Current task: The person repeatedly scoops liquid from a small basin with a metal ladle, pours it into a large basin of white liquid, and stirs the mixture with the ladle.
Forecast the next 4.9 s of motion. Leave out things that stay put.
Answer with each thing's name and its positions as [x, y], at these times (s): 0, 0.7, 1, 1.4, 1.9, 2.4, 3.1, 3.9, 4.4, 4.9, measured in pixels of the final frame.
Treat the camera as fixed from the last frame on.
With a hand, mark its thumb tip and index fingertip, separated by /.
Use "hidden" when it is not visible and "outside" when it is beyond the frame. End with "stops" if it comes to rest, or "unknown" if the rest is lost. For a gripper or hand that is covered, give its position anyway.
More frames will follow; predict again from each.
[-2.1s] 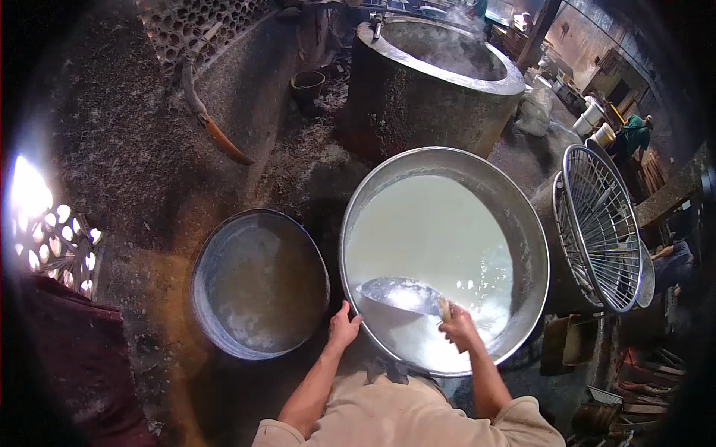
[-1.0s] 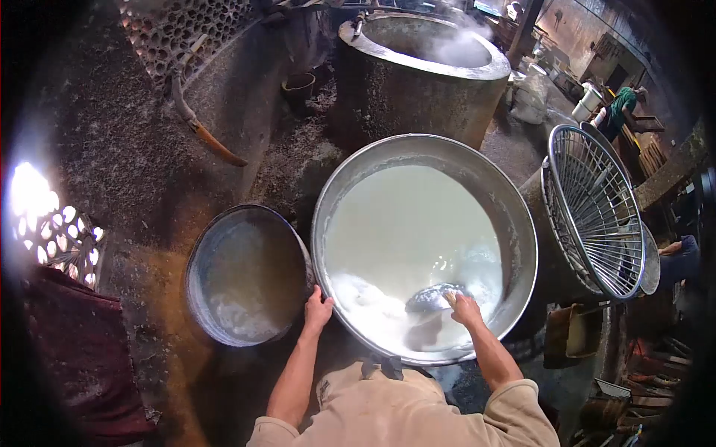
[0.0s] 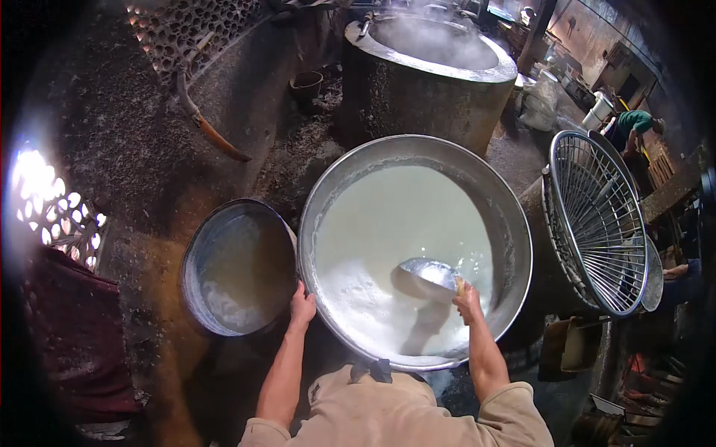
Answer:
metal ladle with wooden handle: [432, 275] [352, 282] [340, 224] [370, 264] [434, 312] [481, 254] [398, 291] [352, 232] [401, 294] [461, 309]
right hand: [456, 298]/[459, 288] [387, 312]/[392, 290] [378, 251]/[381, 231] [398, 278]/[401, 270] [458, 328]/[459, 314] [511, 283]/[512, 267] [422, 316]/[426, 308] [382, 250]/[384, 236] [424, 306]/[425, 299] [500, 327]/[498, 307]

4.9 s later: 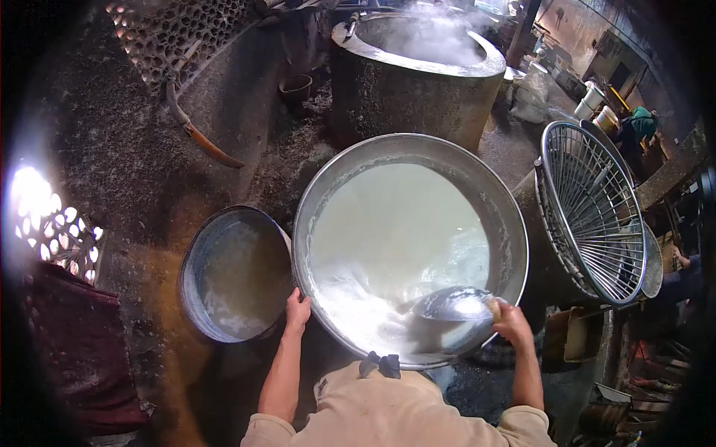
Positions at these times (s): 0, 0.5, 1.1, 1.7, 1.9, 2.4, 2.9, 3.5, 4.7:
metal ladle with wooden handle: [458, 305] [446, 260] [372, 296] [342, 231] [354, 255] [414, 304] [470, 274] [413, 280] [360, 261]
right hand: [498, 321]/[495, 301] [473, 283]/[475, 274] [398, 322]/[403, 310] [376, 248]/[375, 234] [387, 267]/[386, 256] [437, 319]/[440, 307] [508, 298]/[508, 278] [438, 304]/[441, 295] [392, 274]/[394, 265]

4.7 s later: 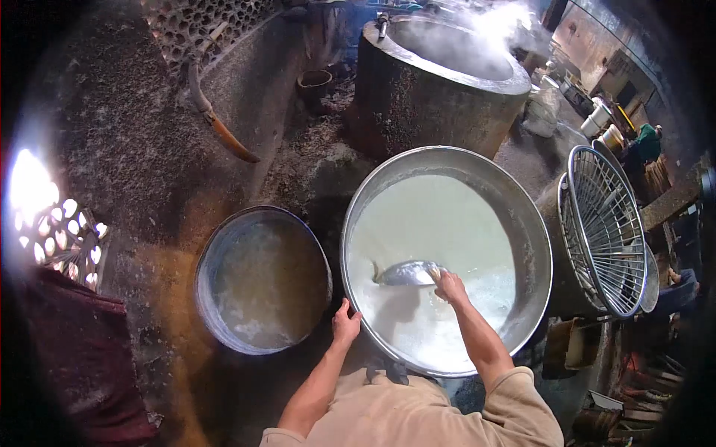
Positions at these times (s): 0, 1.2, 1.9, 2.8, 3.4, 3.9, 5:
metal ladle with wooden handle: [408, 274] [498, 267] [425, 311] [275, 259] [271, 275] [242, 293] [455, 281]
left hand: [360, 312]/[344, 297] [361, 312]/[348, 296] [361, 313]/[346, 298] [262, 372]/[259, 366] [244, 418]/[246, 420] [251, 420]/[253, 420] [277, 384]/[274, 379]
right hand: [440, 288]/[442, 279] [518, 292]/[521, 283] [449, 337]/[452, 326] [304, 302]/[309, 302] [288, 291]/[296, 299] [268, 322]/[271, 326] [464, 326]/[465, 327]

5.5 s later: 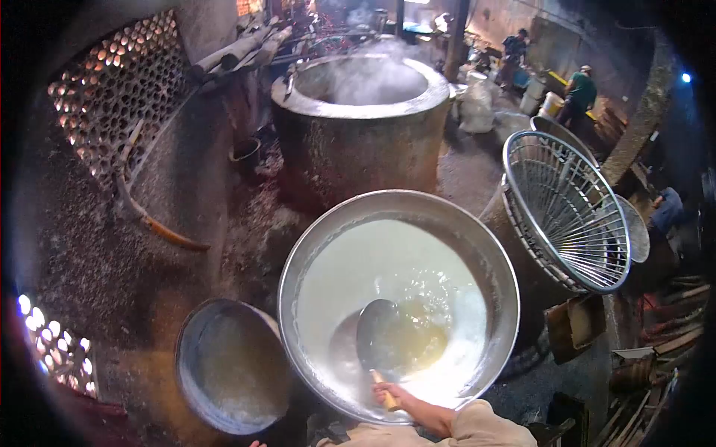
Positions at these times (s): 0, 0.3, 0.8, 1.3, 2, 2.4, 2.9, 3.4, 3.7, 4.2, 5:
metal ladle with wooden handle: [392, 337] [316, 336] [223, 323] [232, 379] [267, 359] [381, 334] [413, 332] [295, 343] [209, 329] [249, 376] [249, 360]

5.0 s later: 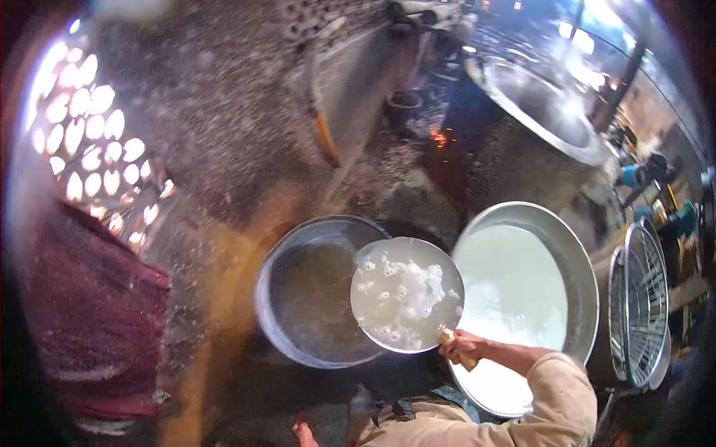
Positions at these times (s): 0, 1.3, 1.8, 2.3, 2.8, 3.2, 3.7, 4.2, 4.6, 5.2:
metal ladle with wooden handle: [407, 295] [527, 331] [579, 295] [490, 279] [502, 330] [533, 365] [583, 327] [539, 334] [502, 347] [499, 288]
left hand: [304, 415]/[302, 414] [390, 372]/[383, 365] [419, 352]/[416, 341] [452, 347]/[442, 346] [453, 348]/[442, 346] [451, 347]/[445, 346] [449, 345]/[437, 336] stops
right hand: [442, 351]/[444, 351] [520, 368]/[521, 368] [584, 333]/[590, 329] [514, 300]/[516, 281] [520, 345]/[522, 338] [550, 378]/[550, 373] [597, 347]/[597, 341] [553, 356]/[555, 349] [519, 373]/[521, 363] [531, 314]/[535, 293]

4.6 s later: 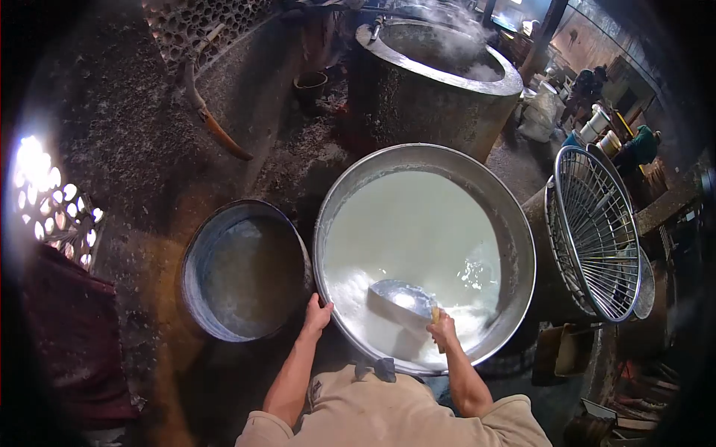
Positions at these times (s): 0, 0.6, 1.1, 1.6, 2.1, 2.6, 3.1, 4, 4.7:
metal ladle with wooden handle: [405, 298] [359, 233] [389, 276] [453, 314] [498, 260] [439, 286] [385, 303] [387, 274] [473, 318]
right hand: [432, 325]/[434, 314] [403, 254]/[404, 231] [417, 289]/[420, 278] [479, 330]/[481, 318] [521, 289]/[525, 278] [462, 311]/[466, 299] [410, 335]/[417, 319] [417, 286]/[419, 278] [509, 331]/[506, 316]

